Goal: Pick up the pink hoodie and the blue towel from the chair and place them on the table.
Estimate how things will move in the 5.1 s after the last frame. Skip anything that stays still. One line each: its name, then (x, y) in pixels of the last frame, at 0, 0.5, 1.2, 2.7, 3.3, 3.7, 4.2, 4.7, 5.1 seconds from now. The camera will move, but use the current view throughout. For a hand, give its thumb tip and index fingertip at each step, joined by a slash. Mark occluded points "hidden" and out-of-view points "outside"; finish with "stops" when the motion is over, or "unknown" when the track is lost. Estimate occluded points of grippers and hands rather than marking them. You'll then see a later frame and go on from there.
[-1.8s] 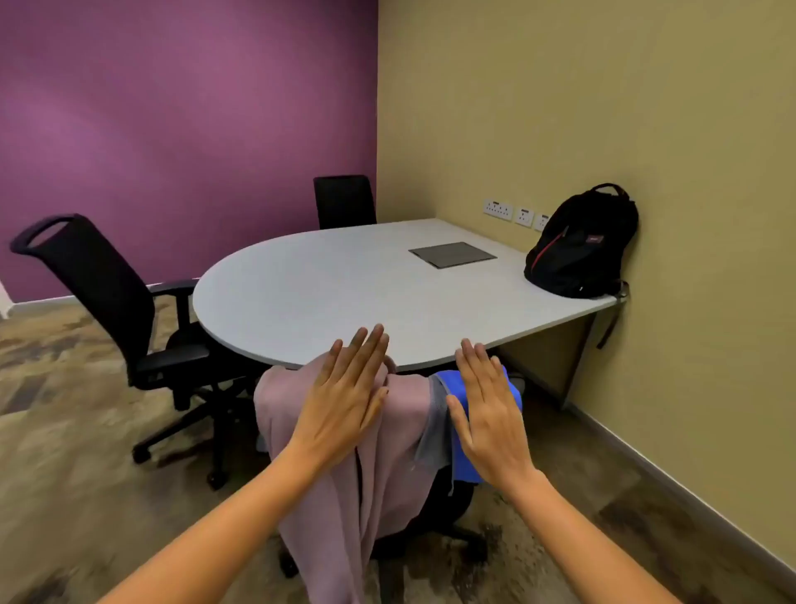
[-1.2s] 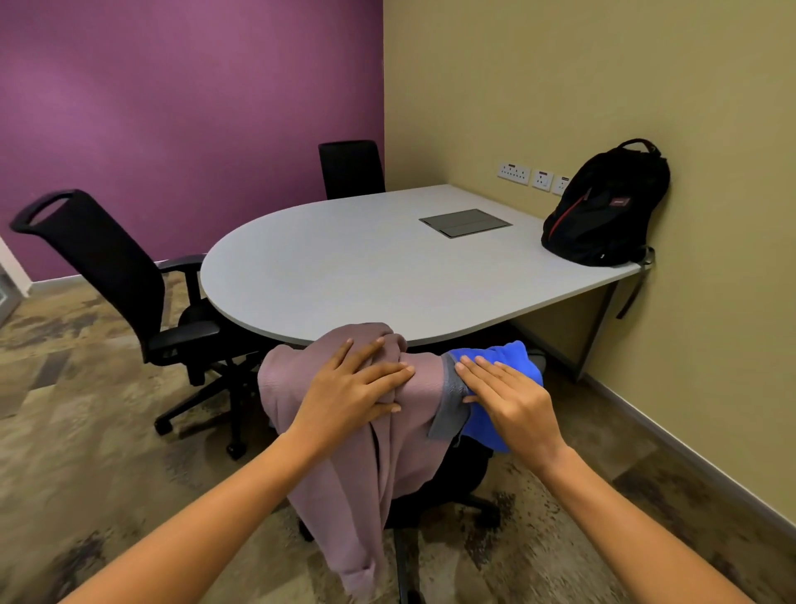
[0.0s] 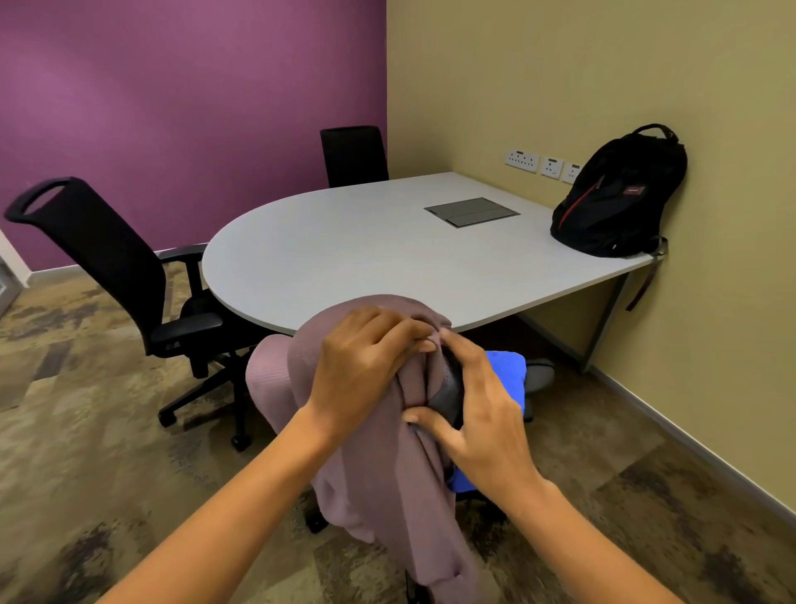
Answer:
pink hoodie: (371, 430) (366, 409) (368, 428) (632, 326) outside outside outside (751, 210) (676, 200)
blue and grey towel: (491, 392) (486, 382) (504, 396) (785, 385) outside outside outside outside (731, 192)
left hand: (423, 329)/(417, 328) (346, 400)/(344, 338) (292, 370)/(311, 364) (583, 326)/(572, 275) (740, 287)/(706, 224) outside/(784, 153) (775, 196)/(757, 166) (711, 201)/(707, 186) (636, 195)/(633, 180)
right hand: (409, 401)/(441, 333) (415, 403)/(413, 373) (440, 394)/(435, 363) (655, 285)/(699, 247) outside outside outside (746, 204)/(756, 178) (667, 191)/(676, 169)

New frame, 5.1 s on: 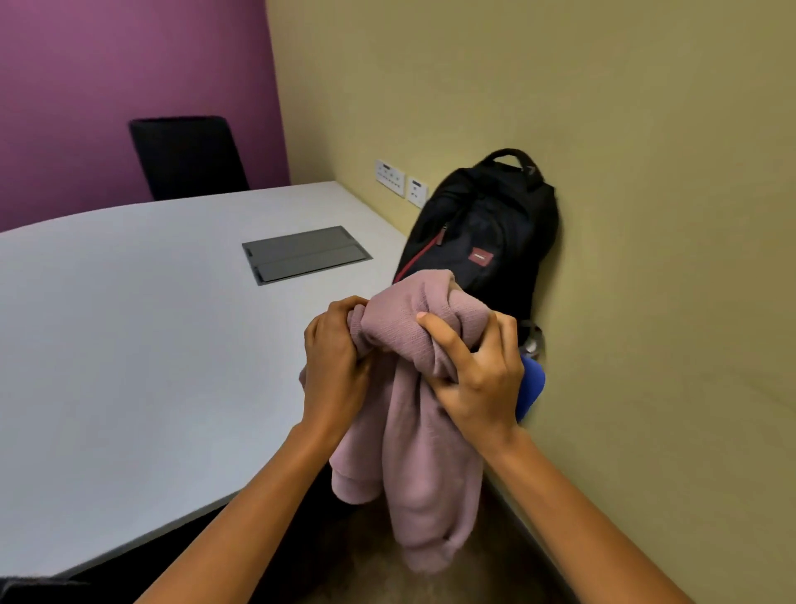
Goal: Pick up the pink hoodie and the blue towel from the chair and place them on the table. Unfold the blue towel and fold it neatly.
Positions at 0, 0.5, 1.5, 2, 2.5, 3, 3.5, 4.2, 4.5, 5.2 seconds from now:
pink hoodie: (408, 386) (292, 259) (268, 336) (271, 344) (226, 351) (171, 346) (108, 361) stops
blue and grey towel: (530, 385) (362, 241) (323, 300) (326, 312) (328, 323) (311, 327) (309, 334) (314, 329) (311, 328) (303, 347)
left hand: (370, 335)/(362, 301) (260, 226)/(253, 207) (289, 279)/(290, 277) (293, 300)/(280, 288) (237, 310)/(224, 299) (207, 310)/(188, 296) (153, 326)/(131, 306) (291, 359)/(286, 359) (284, 365)/(284, 368) (274, 364)/(276, 358)
right hand: (423, 337)/(422, 299) (300, 234)/(296, 199) (296, 334)/(280, 320) (333, 317)/(322, 299) (347, 339)/(333, 314) (314, 333)/(318, 326) (307, 335)/(313, 324) (323, 354)/(326, 350) (330, 339)/(334, 349) (334, 350)/(336, 329)

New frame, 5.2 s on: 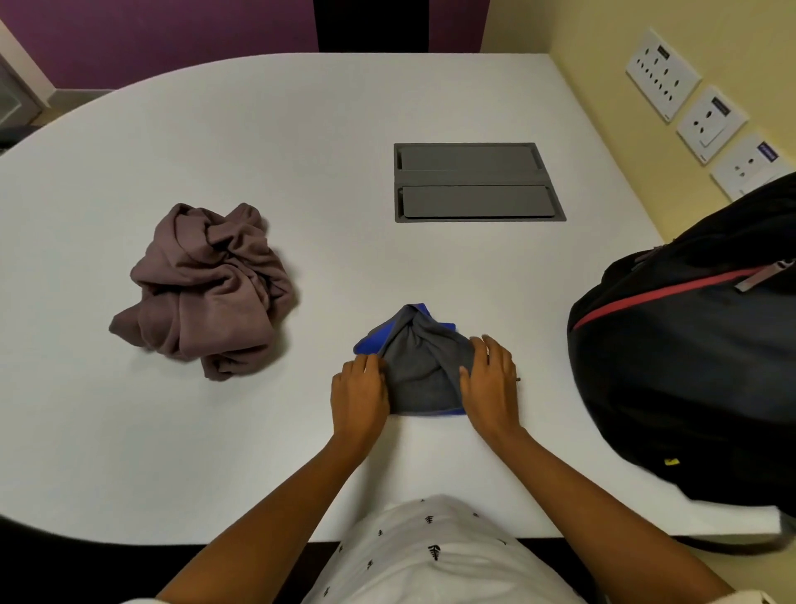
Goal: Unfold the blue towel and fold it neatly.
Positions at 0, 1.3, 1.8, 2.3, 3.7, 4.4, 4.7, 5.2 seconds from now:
blue and grey towel: (420, 364) (468, 278) (459, 295) (440, 351) stops
left hand: (376, 380)/(381, 373) (403, 255)/(408, 249) (332, 223)/(344, 223) (349, 262)/(350, 247) (396, 339)/(385, 311) (392, 341)/(384, 313) (377, 354)/(372, 336) (323, 428)/(332, 415)
right hand: (461, 378)/(474, 349) (543, 216)/(532, 210) (584, 234)/(573, 230) (531, 269)/(508, 255) (417, 313)/(429, 289) (467, 368)/(483, 339) (509, 378)/(520, 353) (542, 429)/(538, 426)

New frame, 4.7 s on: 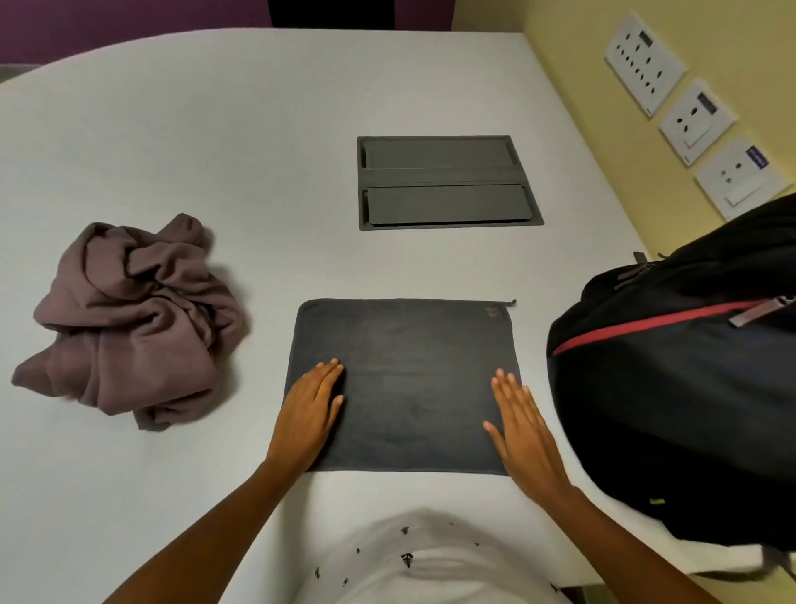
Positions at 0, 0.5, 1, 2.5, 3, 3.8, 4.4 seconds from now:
blue and grey towel: (408, 384) (405, 386) (404, 392) (397, 364) stops
left hand: (339, 393)/(335, 368) (281, 481)/(290, 466) (277, 476)/(281, 478) (313, 342)/(315, 326) (351, 364)/(338, 334) (351, 364)/(336, 336) (360, 358)/(346, 335)
right hand: (486, 414)/(497, 381) (522, 478)/(518, 465) (540, 466)/(535, 467) (446, 325)/(444, 310) (416, 350)/(439, 319) (436, 343)/(451, 318) (493, 376)/(509, 360)

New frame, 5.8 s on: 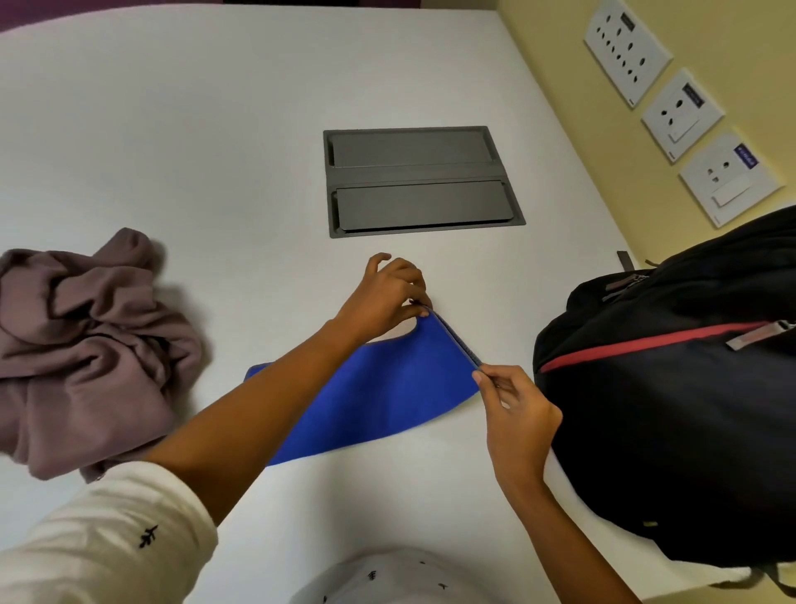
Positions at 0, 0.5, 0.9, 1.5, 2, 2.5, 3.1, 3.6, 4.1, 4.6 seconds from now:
blue and grey towel: (373, 392) (311, 393) (307, 397) (303, 402) (305, 401) (305, 406) (300, 402) (300, 402) (310, 404) (309, 407)
left hand: (423, 310)/(426, 303) (294, 321)/(300, 315) (228, 367)/(241, 356) (234, 408)/(228, 408) (247, 452)/(244, 468) (246, 472)/(225, 455) (289, 402)/(264, 370) (286, 405)/(253, 370) (286, 404)/(253, 370) (255, 396)/(249, 372)
right hand: (478, 377)/(483, 368) (323, 409)/(322, 392) (260, 467)/(245, 445) (352, 438)/(345, 420) (372, 430)/(375, 422) (377, 430)/(373, 422) (306, 396)/(322, 355) (308, 397)/(318, 357) (344, 348)/(337, 347) (345, 353)/(346, 351)

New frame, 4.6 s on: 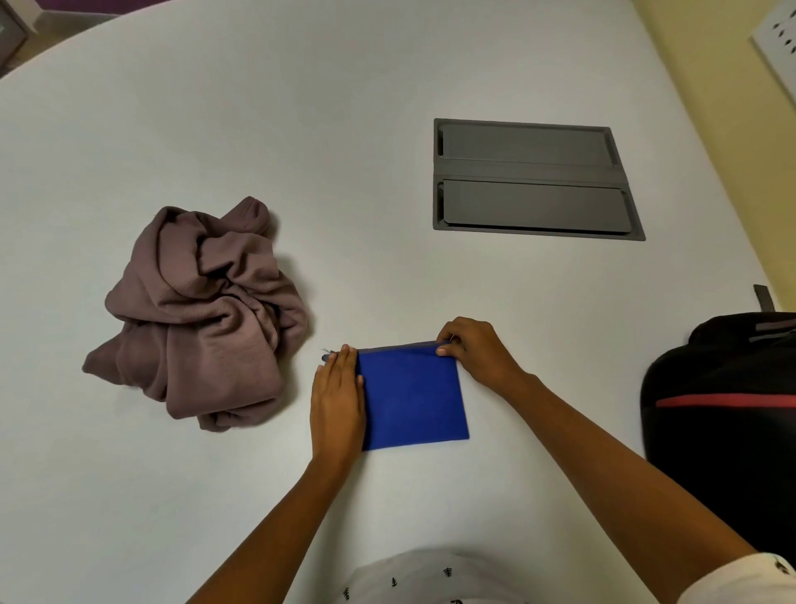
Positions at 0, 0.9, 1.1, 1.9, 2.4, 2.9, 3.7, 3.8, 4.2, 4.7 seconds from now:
blue and grey towel: (403, 396) (399, 398) (400, 398) (397, 394) (398, 399) (453, 398) (488, 409) (475, 439) (482, 472) (481, 458)
left hand: (356, 377)/(349, 351) (321, 362)/(332, 337) (326, 363)/(334, 349) (379, 392)/(355, 352) (379, 406)/(360, 367) (437, 344)/(458, 305) (436, 439)/(455, 437) (429, 481)/(447, 482) (415, 541)/(437, 521) (497, 517)/(506, 466)
right hand: (442, 349)/(442, 347) (440, 340)/(444, 343) (447, 337)/(443, 342) (416, 386)/(439, 352) (445, 413)/(457, 405) (484, 366)/(483, 358) (553, 457)/(542, 449) (534, 502)/(523, 494) (526, 555)/(516, 540) (529, 397)/(531, 382)

